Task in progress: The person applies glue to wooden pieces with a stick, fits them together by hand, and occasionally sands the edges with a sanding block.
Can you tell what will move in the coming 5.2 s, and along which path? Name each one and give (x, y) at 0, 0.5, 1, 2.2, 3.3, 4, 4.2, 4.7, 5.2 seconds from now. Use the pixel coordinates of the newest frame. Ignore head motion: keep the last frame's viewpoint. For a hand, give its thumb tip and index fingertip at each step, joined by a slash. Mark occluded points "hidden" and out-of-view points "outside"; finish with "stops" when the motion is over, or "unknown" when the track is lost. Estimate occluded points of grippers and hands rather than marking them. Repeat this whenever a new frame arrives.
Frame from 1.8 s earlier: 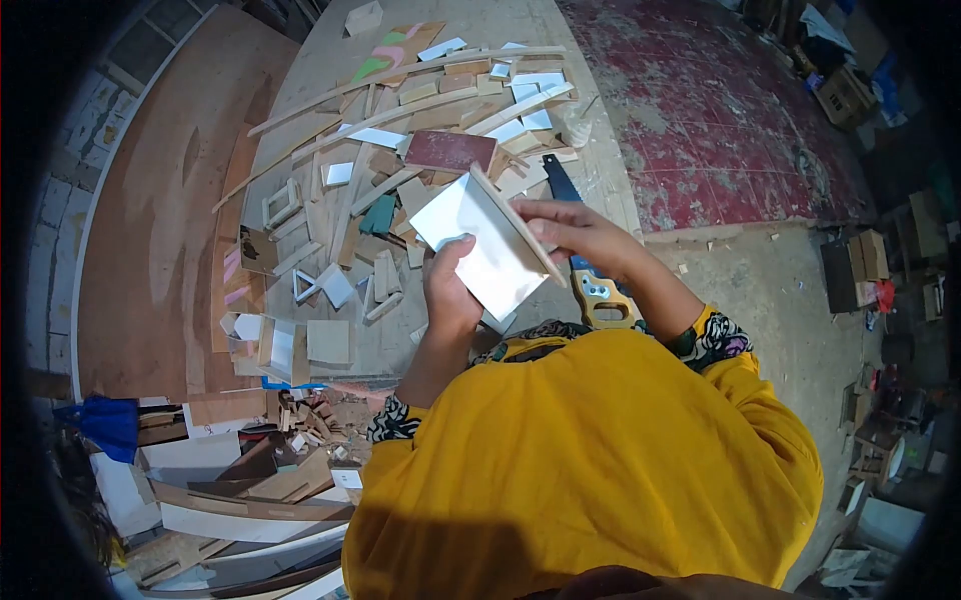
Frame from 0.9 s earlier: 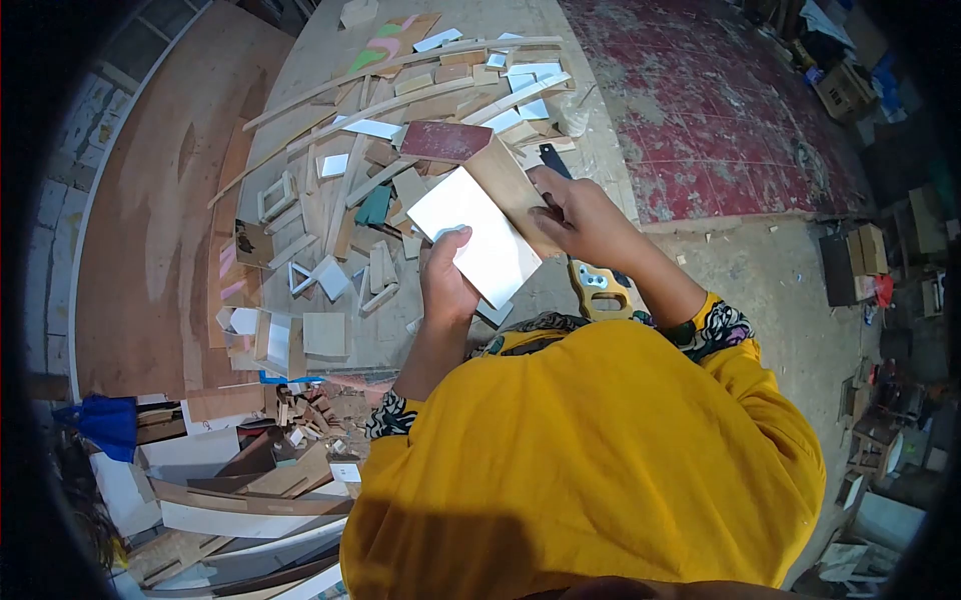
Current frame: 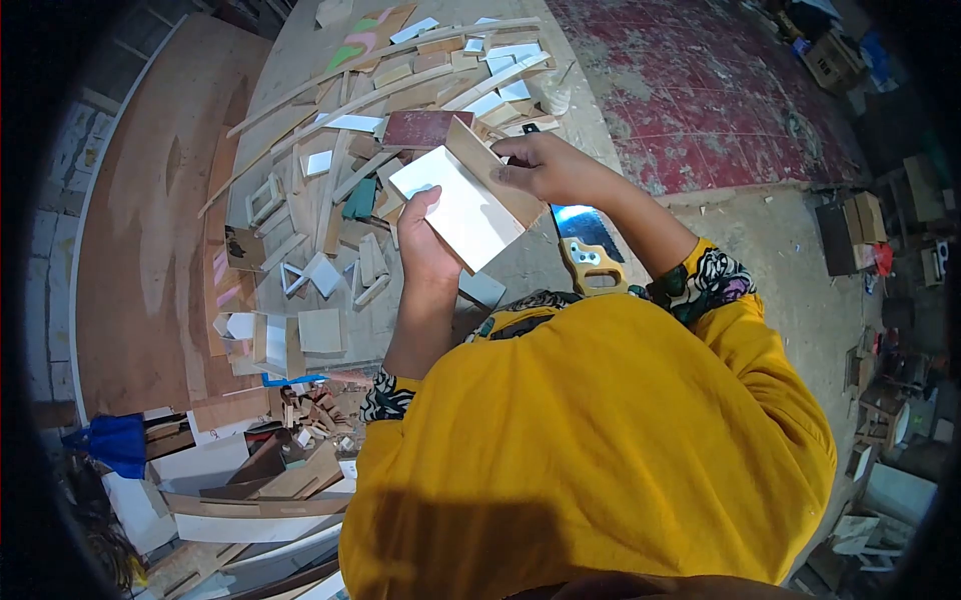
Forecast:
white-faced wooden block: (458, 208) (439, 208) (439, 213) (421, 201) (447, 209) (452, 204) (442, 205) (426, 196) (452, 199)
thin plywood panel: (494, 171) (468, 163) (485, 174) (447, 155) (495, 170) (489, 163) (464, 159) (458, 149) (502, 162)
left hand: (434, 189)/(447, 166) (432, 217)/(428, 178) (448, 239)/(434, 186) (395, 191)/(407, 155) (451, 225)/(428, 178) (433, 187)/(447, 160) (415, 184)/(436, 159) (404, 189)/(411, 155) (474, 226)/(403, 154)
right hand: (494, 178)/(486, 162) (507, 198)/(484, 169) (521, 210)/(496, 175) (506, 219)/(483, 187) (526, 215)/(530, 206) (520, 189)/(511, 193) (523, 214)/(496, 196) (507, 232)/(494, 206) (521, 231)/(511, 138)

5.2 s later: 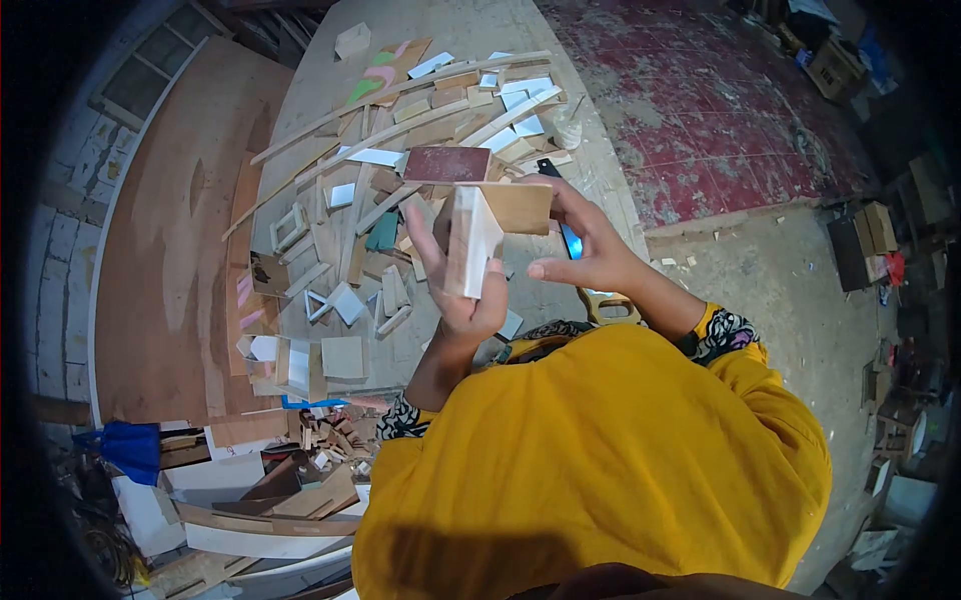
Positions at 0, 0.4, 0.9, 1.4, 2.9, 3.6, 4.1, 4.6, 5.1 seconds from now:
white-faced wooden block: (470, 242) (494, 246) (489, 245) (512, 247) (472, 234) (461, 233) (456, 225) (464, 233) (466, 230)
thin plywood panel: (515, 207) (541, 228) (533, 221) (555, 224) (514, 201) (478, 194) (486, 184) (488, 195) (488, 193)
left hand: (490, 266)/(425, 201) (508, 274)/(487, 202) (494, 251)/(451, 190) (517, 270)/(517, 221) (468, 230)/(460, 193) (441, 217)/(465, 182) (446, 212)/(447, 193) (452, 217)/(451, 198) (456, 215)/(452, 197)
right hand: (533, 271)/(522, 183) (547, 236)/(513, 190) (524, 227)/(514, 214) (542, 223)/(532, 201) (534, 233)/(520, 218) (526, 249)/(507, 219) (526, 242)/(514, 229) (530, 229)/(532, 228) (534, 222)/(541, 225)

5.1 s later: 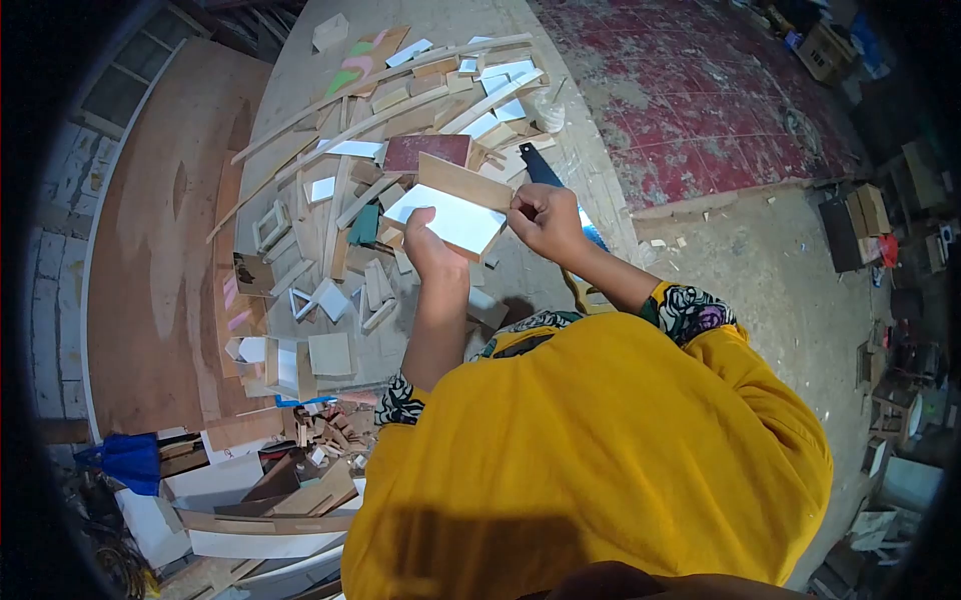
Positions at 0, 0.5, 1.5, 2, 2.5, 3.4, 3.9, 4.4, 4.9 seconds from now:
white-faced wooden block: (444, 220) (431, 222) (476, 269) (454, 236) (454, 204) (456, 224) (456, 235) (455, 219) (457, 221)
thin plywood panel: (466, 181) (455, 181) (502, 250) (476, 215) (474, 181) (477, 195) (527, 228) (535, 241) (535, 241)
left hand: (434, 207)/(430, 188) (426, 212)/(405, 186) (468, 251)/(459, 238) (419, 207)/(444, 205) (454, 192)/(432, 174) (448, 210)/(446, 203) (438, 215)/(446, 211) (437, 200)/(450, 198) (438, 202)/(450, 203)
right hand: (515, 210)/(522, 213) (506, 204)/(500, 165) (528, 253)/(518, 245) (571, 91)/(587, 84) (488, 194)/(480, 174) (480, 203)/(468, 183) (534, 224)/(530, 215) (565, 89)/(571, 85) (556, 91)/(556, 87)

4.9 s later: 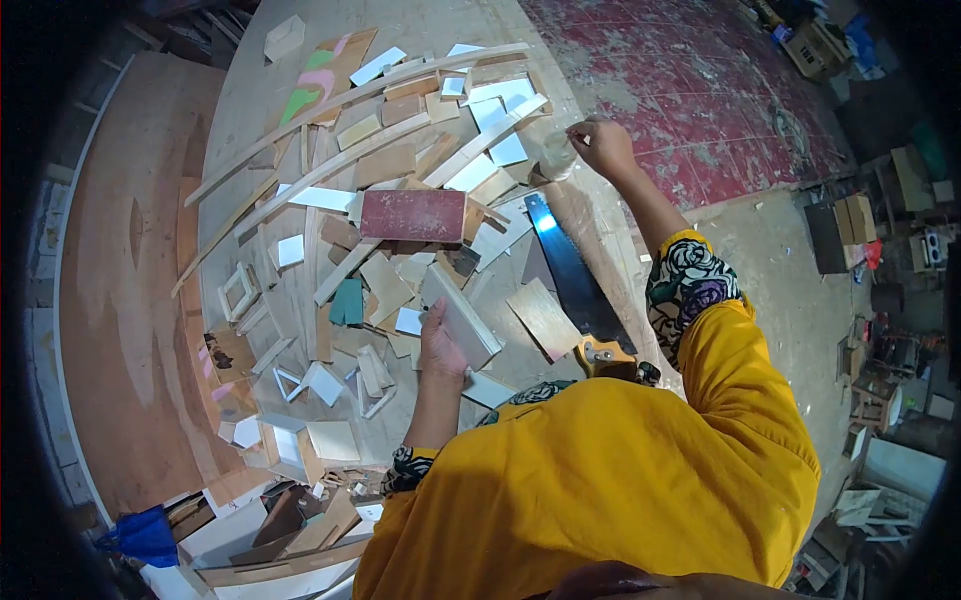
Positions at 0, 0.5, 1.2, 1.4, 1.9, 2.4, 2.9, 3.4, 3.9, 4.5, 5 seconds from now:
white-faced wooden block: (463, 315) (461, 318) (462, 319) (460, 320) (461, 321) (460, 319) (459, 316) (466, 336) (472, 390) (458, 388) (432, 396)
thin wooden glue stick: (569, 144) (568, 149) (566, 150) (566, 143) (565, 143) (553, 152) (576, 139) (518, 305) (500, 374) (475, 450) (483, 460)
left hand: (440, 298)/(450, 288) (439, 302)/(448, 289) (436, 303)/(450, 290) (435, 302)/(449, 291) (436, 303)/(450, 290) (433, 302)/(446, 290) (434, 302)/(447, 287) (430, 324)/(450, 296) (430, 387)/(453, 340) (423, 386)/(435, 345) (389, 394)/(401, 356)
right hand: (572, 138)/(570, 131) (577, 134)/(580, 134) (575, 130)/(577, 128) (579, 130)/(581, 131) (582, 134)/(581, 129) (561, 146)/(559, 144) (603, 152)/(599, 144) (605, 268)/(590, 261) (590, 329)/(574, 317) (551, 432)/(538, 439) (545, 456)/(530, 461)

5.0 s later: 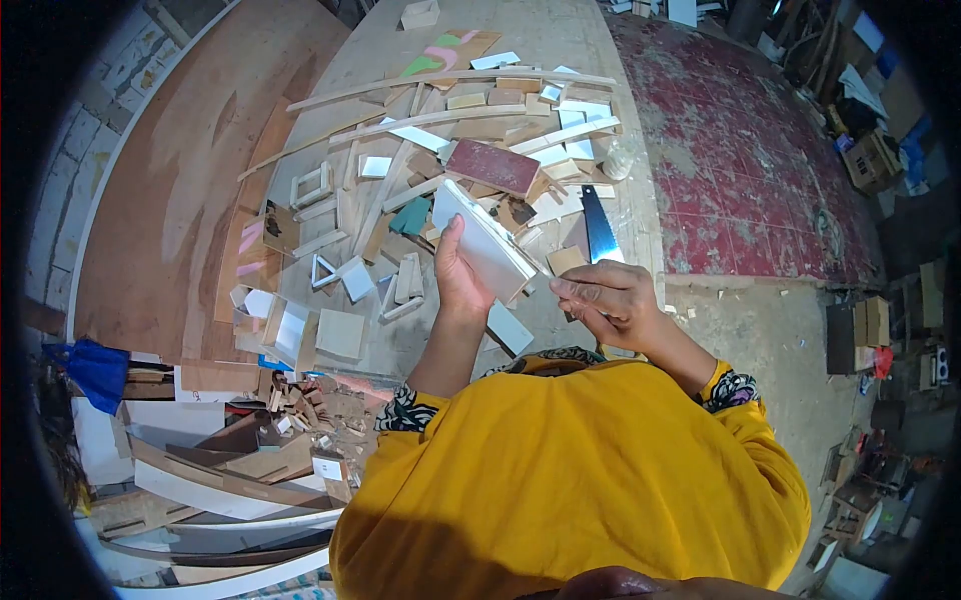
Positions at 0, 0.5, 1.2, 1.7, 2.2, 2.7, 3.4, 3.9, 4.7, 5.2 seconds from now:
white-faced wooden block: (483, 243) (476, 238) (471, 240) (464, 237) (470, 232) (481, 217) (484, 218) (485, 219) (501, 217) (492, 223)
thin wooden glue stick: (524, 255) (528, 246) (544, 263) (654, 209) (633, 146) (623, 153) (624, 148) (632, 146) (619, 140) (629, 147)
left hand: (455, 218)/(472, 208) (451, 212)/(464, 200) (448, 212)/(460, 202) (442, 212)/(455, 204) (444, 207)/(459, 205) (465, 193)/(475, 194) (465, 194)/(476, 195) (467, 196)/(476, 197) (474, 190)/(489, 191) (470, 194)/(486, 196)
right hand: (566, 307)/(557, 289) (590, 292)/(568, 278) (597, 310)/(575, 300) (676, 232)/(666, 212) (648, 132)/(649, 131) (629, 146)/(628, 145) (634, 152)/(632, 147) (640, 136)/(642, 136) (668, 137)/(658, 136) (638, 136)/(637, 134)

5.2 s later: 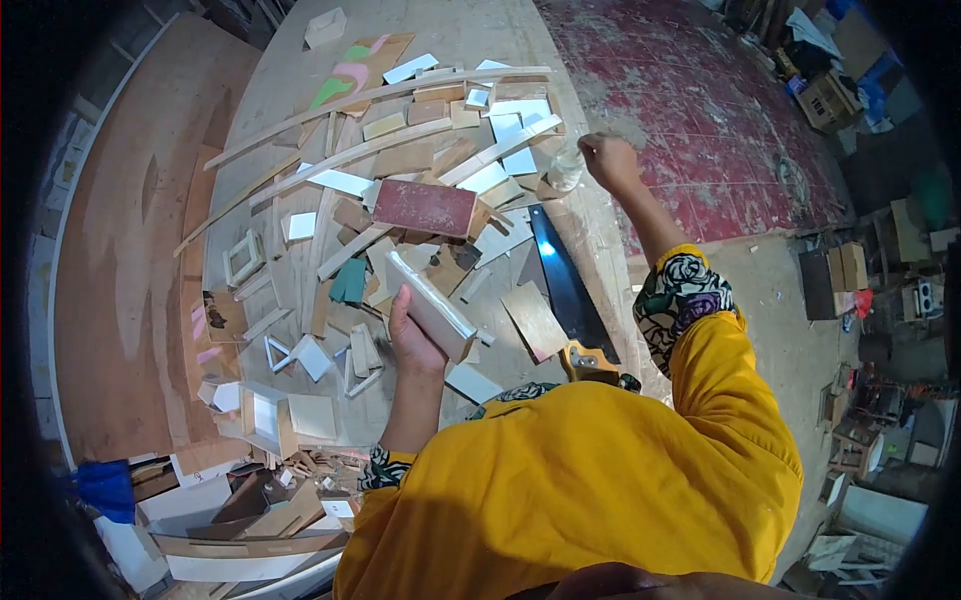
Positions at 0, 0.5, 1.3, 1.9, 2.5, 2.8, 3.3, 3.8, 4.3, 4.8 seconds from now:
white-faced wooden block: (431, 306) (432, 295) (428, 300) (435, 300) (455, 332) (464, 355) (467, 368) (459, 362) (438, 348) (416, 330)
thin wooden glue stick: (577, 159) (576, 157) (585, 172) (614, 167) (506, 294) (490, 318) (497, 329) (504, 376) (508, 395) (511, 389)
left hand: (399, 283)/(418, 271) (400, 273)/(417, 264) (397, 278)/(415, 269) (404, 279)/(423, 268) (416, 315)/(441, 294) (426, 338)/(445, 310) (426, 352)/(456, 325) (415, 345)/(443, 321) (400, 332)/(421, 305) (380, 314)/(400, 288)
right hand: (585, 145)/(585, 141) (585, 143)/(585, 143) (588, 161)/(592, 159) (653, 160)/(647, 159) (594, 292)/(575, 282) (569, 333)/(552, 322) (584, 326)/(564, 317) (574, 403)/(564, 394) (569, 430)/(560, 425) (575, 428)/(566, 423)

